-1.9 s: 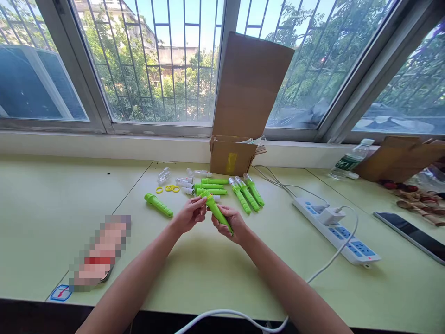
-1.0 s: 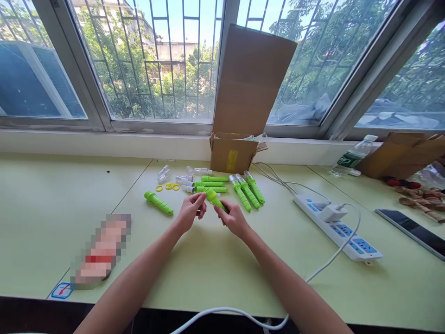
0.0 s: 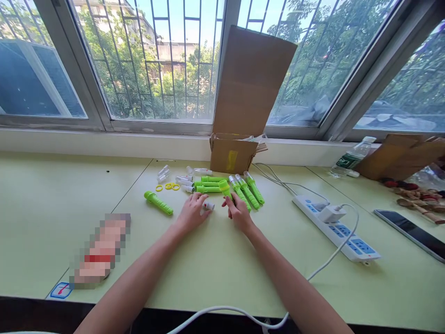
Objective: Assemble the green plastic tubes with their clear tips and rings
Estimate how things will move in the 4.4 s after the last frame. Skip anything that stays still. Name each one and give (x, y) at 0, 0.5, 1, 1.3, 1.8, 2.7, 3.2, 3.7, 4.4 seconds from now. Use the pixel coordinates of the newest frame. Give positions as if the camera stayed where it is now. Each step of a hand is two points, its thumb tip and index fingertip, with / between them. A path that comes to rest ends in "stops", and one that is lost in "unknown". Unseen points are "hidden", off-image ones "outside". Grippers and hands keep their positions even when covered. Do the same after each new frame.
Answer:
green plastic tube with yellow ring: (228, 196) (227, 196) (226, 197) (225, 197) (224, 199) (220, 205) stops
small white insert with red button: (208, 206) (202, 193) stops
left hand: (208, 209)/(209, 199) (202, 199)/(202, 190) (200, 196)/(198, 188) (200, 197)/(197, 193) (201, 197)/(198, 193) (201, 196)/(194, 189) (204, 197)/(198, 191) (204, 196)/(197, 188) (204, 195)/(197, 185)
right hand: (226, 198)/(223, 202) (225, 199)/(224, 205) (224, 200)/(223, 206) (223, 201)/(223, 206) (221, 204)/(222, 203) (219, 211)/(218, 203) (217, 211)/(214, 201) (216, 212)/(218, 203) (216, 213)/(217, 204)

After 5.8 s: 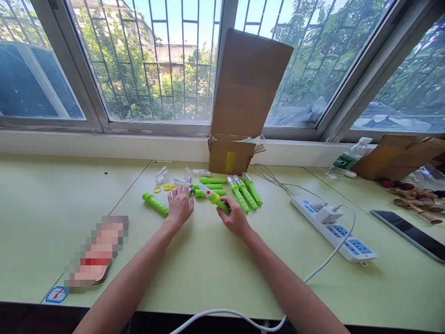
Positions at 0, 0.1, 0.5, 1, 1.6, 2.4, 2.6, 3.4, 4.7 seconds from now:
clear plastic tip: (180, 181) (180, 181) (180, 181) (182, 180) (185, 173) (198, 185) (201, 188) (199, 202) (194, 199)
left hand: (191, 198)/(189, 187) (190, 194)/(188, 185) (183, 180)/(176, 174) (185, 183)/(178, 171) (188, 178)/(176, 166) (205, 195)/(193, 180) (208, 198)/(198, 182) (199, 193)/(195, 202) (191, 190)/(191, 197)
right hand: (219, 210)/(218, 202) (219, 210)/(218, 202) (220, 209)/(219, 202) (220, 210)/(219, 202) (221, 210)/(219, 202) (222, 209)/(221, 201) (222, 210)/(219, 202) (215, 212)/(214, 205) (225, 204)/(226, 198)

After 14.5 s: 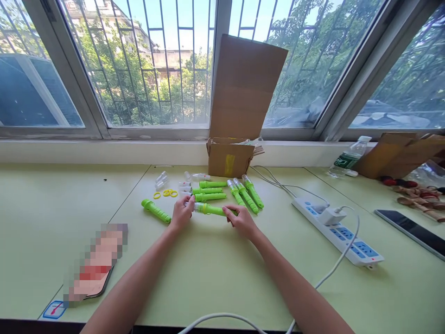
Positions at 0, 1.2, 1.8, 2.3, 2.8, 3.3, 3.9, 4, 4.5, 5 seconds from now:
green plastic tube with yellow ring: (216, 211) (215, 212) (215, 214) (217, 217) (216, 209) (217, 216) (221, 219) (221, 216) (219, 216) (223, 220)
clear plastic tip: (196, 207) (197, 212) (197, 212) (199, 212) (197, 209) (201, 216) hidden hidden hidden hidden
left hand: (195, 197)/(196, 205) (198, 201)/(194, 214) (198, 201)/(193, 215) (198, 201)/(191, 215) (209, 220)/(198, 212) (201, 219)/(200, 217) (203, 212)/(205, 212) (205, 215)/(205, 212) (206, 222)/(202, 221) (204, 214)/(206, 216)
right hand: (223, 209)/(221, 214) (219, 218)/(219, 210) (219, 218)/(220, 214) (221, 215)/(224, 223) (220, 214)/(220, 208) (225, 215)/(224, 216) (225, 222)/(227, 226) (226, 217)/(226, 219) (227, 212)/(225, 214) (228, 225)/(229, 228)

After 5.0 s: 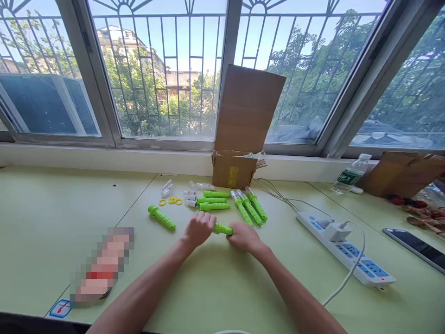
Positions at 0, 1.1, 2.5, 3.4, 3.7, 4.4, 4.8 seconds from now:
green plastic tube with yellow ring: (227, 230) (224, 229) (224, 229) (225, 231) (222, 221) (236, 212) (234, 215)
clear plastic tip: hidden hidden hidden hidden (206, 212) (230, 200) (230, 199)
left hand: (208, 222)/(210, 225) (207, 225)/(206, 225) (206, 227)/(208, 226) (208, 222)/(209, 225) (205, 213)/(204, 199) (208, 222)/(209, 215) (208, 221)/(207, 215)
right hand: (231, 235)/(233, 239) (232, 232)/(232, 233) (230, 231)/(231, 233) (230, 235)/(231, 237) (225, 226)/(221, 218) (240, 221)/(238, 209) (234, 224)/(234, 214)

